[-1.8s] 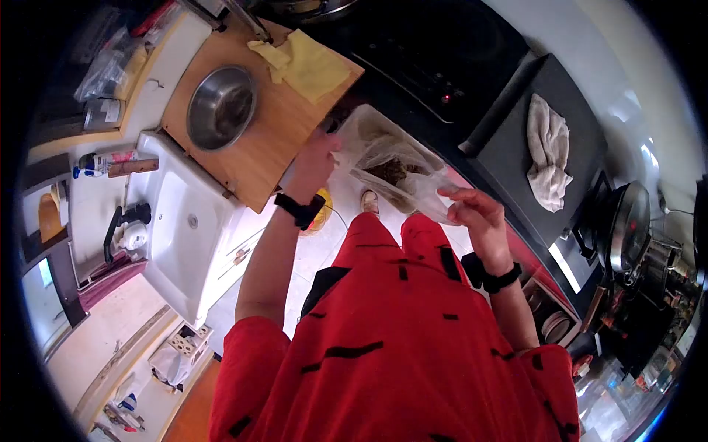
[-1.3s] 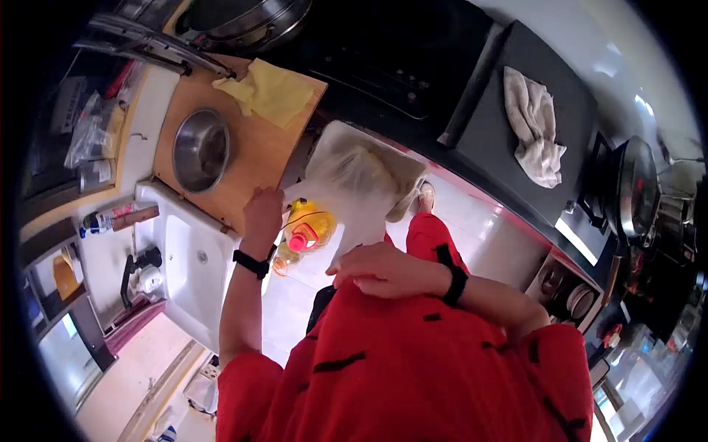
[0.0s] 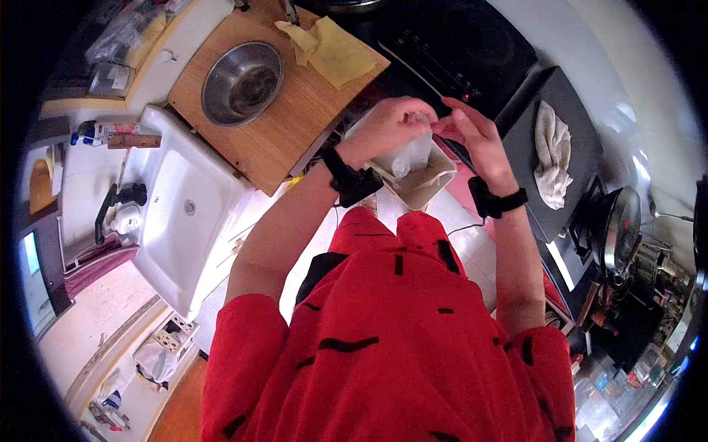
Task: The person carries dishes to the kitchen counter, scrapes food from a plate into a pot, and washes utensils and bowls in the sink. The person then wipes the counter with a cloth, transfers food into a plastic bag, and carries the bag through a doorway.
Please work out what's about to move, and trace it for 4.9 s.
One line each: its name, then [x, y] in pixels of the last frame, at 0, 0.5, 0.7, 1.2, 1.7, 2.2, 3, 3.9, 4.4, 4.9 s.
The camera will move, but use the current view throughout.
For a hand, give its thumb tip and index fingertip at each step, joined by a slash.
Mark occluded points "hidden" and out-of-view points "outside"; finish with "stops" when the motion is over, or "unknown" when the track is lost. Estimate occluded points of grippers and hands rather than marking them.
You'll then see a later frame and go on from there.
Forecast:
translucent plastic bag: [407, 149] [456, 117] [473, 123] [483, 123] [500, 136] [543, 134] [481, 111] [303, 263] [306, 222] [305, 218]
clump of brown food scraps: hidden hidden hidden hidden [477, 162] [477, 162] [477, 162] [414, 154] [390, 152] [386, 153]
left hand: [426, 127]/[430, 119] [475, 66]/[485, 65] [483, 69]/[490, 66] [475, 56]/[477, 53] [482, 83]/[484, 78] [531, 75]/[532, 70] unknown
right hand: [454, 110]/[444, 99] [465, 142]/[456, 133] [448, 170]/[447, 162] [442, 218]/[437, 217] [455, 203]/[451, 193] [471, 186]/[479, 174] [469, 170]/[464, 169] [388, 159]/[383, 148] [389, 164]/[381, 160] [389, 170]/[375, 158]

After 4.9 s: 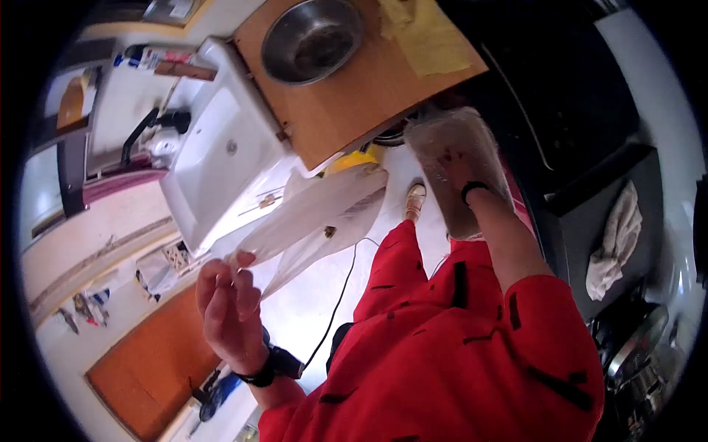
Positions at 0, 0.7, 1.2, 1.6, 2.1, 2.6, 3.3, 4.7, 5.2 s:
translucent plastic bag: [315, 221] [318, 222] [301, 256] [342, 340] [370, 382] [399, 421] outside outside outside
clump of brown food scraps: [449, 159] [462, 164] [439, 230] [331, 394] hidden hidden hidden hidden hidden
left hand: [217, 287]/[223, 259] [230, 278]/[240, 254] [237, 284]/[262, 228] [272, 365]/[308, 299] [338, 394]/[375, 350] [387, 431]/[424, 405] outside outside outside
right hand: [447, 176]/[437, 157] [451, 148]/[450, 146] [486, 191]/[450, 170] [339, 334]/[326, 309] [390, 309]/[394, 303] [389, 403]/[390, 393] outside outside outside

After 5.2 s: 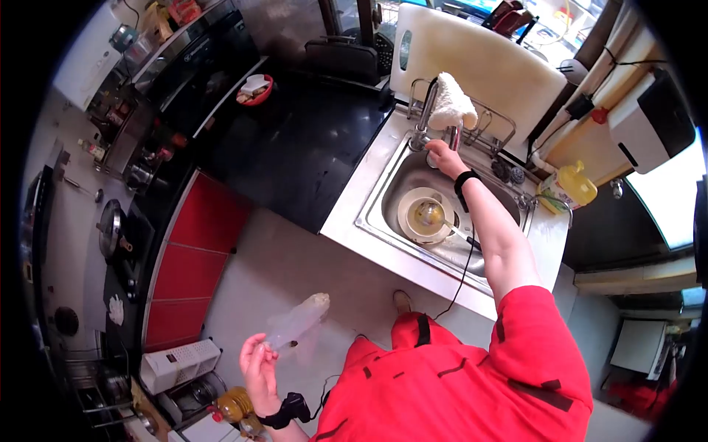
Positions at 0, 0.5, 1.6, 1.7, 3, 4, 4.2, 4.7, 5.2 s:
translucent plastic bag: [297, 325] [320, 324] [329, 345] [331, 348] [469, 384] [519, 396] [544, 387] [625, 339] [659, 279]
dark door with frosted glass pane: [644, 219] [644, 219] [644, 219] [644, 219] [654, 222] [646, 288] [658, 322] [632, 335] [632, 335]
left hand: [262, 344]/[260, 333] [265, 343]/[265, 332] [274, 363]/[274, 352] [279, 366]/[279, 356] [439, 429]/[429, 423] [516, 404]/[516, 400] [542, 392]/[543, 388] [627, 334]/[625, 332] [663, 270]/[660, 268]
right hand: [430, 147]/[427, 142] [442, 170]/[432, 169] [458, 191]/[454, 185] [476, 208]/[473, 206] [629, 206]/[634, 196] [618, 331]/[623, 320] [613, 372]/[618, 359] [634, 356]/[636, 348] [657, 341]/[656, 335]

